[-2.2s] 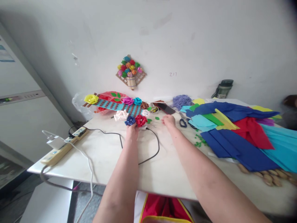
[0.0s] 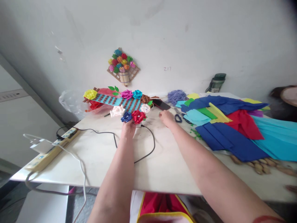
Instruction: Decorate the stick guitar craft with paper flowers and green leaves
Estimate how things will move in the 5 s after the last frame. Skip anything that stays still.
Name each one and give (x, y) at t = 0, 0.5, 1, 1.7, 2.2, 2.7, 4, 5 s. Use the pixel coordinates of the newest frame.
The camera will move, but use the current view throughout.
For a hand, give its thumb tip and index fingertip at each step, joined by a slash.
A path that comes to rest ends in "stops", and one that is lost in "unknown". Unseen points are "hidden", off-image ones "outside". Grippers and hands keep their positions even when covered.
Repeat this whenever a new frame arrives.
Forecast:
stick guitar craft with flowers: (128, 105) (127, 105) (126, 105) (126, 104) (125, 104) (127, 104) (136, 104) (139, 104)
green paper leaf: (150, 103) (150, 102) (148, 102) (148, 102) (148, 101) (150, 102) (159, 107) (162, 108)
green paper leaf: (144, 119) (144, 119) (144, 119) (146, 117) (147, 115) (151, 115) (166, 106) (168, 106)
left hand: (134, 118)/(131, 114) (134, 117)/(131, 113) (133, 117)/(130, 113) (133, 117)/(129, 113) (133, 116)/(129, 113) (135, 117)/(131, 113) (139, 119)/(136, 116) (143, 120)/(140, 117)
right hand: (161, 116)/(159, 117) (147, 121)/(147, 120) (152, 120)/(151, 120) (145, 119)/(144, 119) (151, 118)/(150, 119) (156, 116)/(155, 114) (159, 108)/(160, 109) (159, 109)/(163, 109)

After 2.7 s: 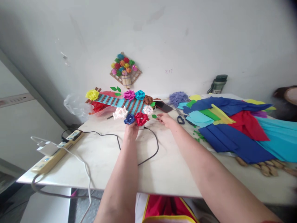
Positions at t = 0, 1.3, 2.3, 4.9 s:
stick guitar craft with flowers: (130, 106) (138, 107) (141, 106) (139, 106)
green paper leaf: (153, 104) (161, 109) (164, 109) (162, 109)
green paper leaf: (154, 116) (168, 108) (170, 108) (171, 108)
left hand: (137, 119)/(134, 115) (142, 121)/(139, 118) (146, 121)/(143, 119) (144, 122)/(140, 118)
right hand: (158, 118)/(157, 116) (161, 110)/(162, 111) (161, 111)/(165, 111) (163, 107)/(165, 109)

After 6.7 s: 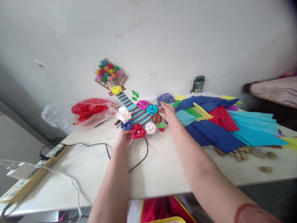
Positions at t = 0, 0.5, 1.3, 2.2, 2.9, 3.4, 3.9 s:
green paper leaf: (161, 125) (160, 125) (162, 129) (163, 134) stops

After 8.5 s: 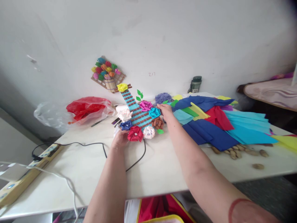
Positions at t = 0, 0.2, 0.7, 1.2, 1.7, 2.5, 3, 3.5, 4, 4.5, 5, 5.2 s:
green paper leaf: (165, 102) (165, 102) (165, 103) (163, 101) (165, 104) (162, 103) (161, 104) stops

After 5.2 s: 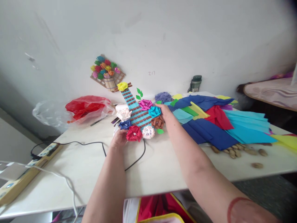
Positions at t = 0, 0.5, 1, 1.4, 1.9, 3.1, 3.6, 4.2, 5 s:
stick guitar craft with flowers: (137, 115) (137, 115) (138, 115) (137, 116) (139, 116) (139, 117) (126, 111) (120, 110) (120, 109)
green paper leaf: (160, 131) (160, 132) (159, 132) (159, 132) (160, 133) (159, 134) (151, 114) (145, 108) (144, 104)
green paper leaf: (158, 103) (159, 104) (158, 104) (158, 105) hidden hidden (136, 97) (128, 93) (124, 93)
left hand: (129, 131)/(130, 125) (129, 131)/(130, 123) (129, 131)/(131, 124) (129, 131)/(130, 124) (130, 132)/(130, 124) (130, 132)/(130, 124) (127, 126)/(125, 122) (127, 123)/(124, 119) (129, 122)/(128, 118)
right hand: (154, 104)/(155, 105) (156, 105)/(158, 106) (154, 105)/(160, 107) (154, 106)/(158, 107) (154, 108)/(160, 108) (154, 107)/(156, 109) (158, 108)/(156, 109) (148, 119)/(144, 116) (140, 118)/(138, 116)

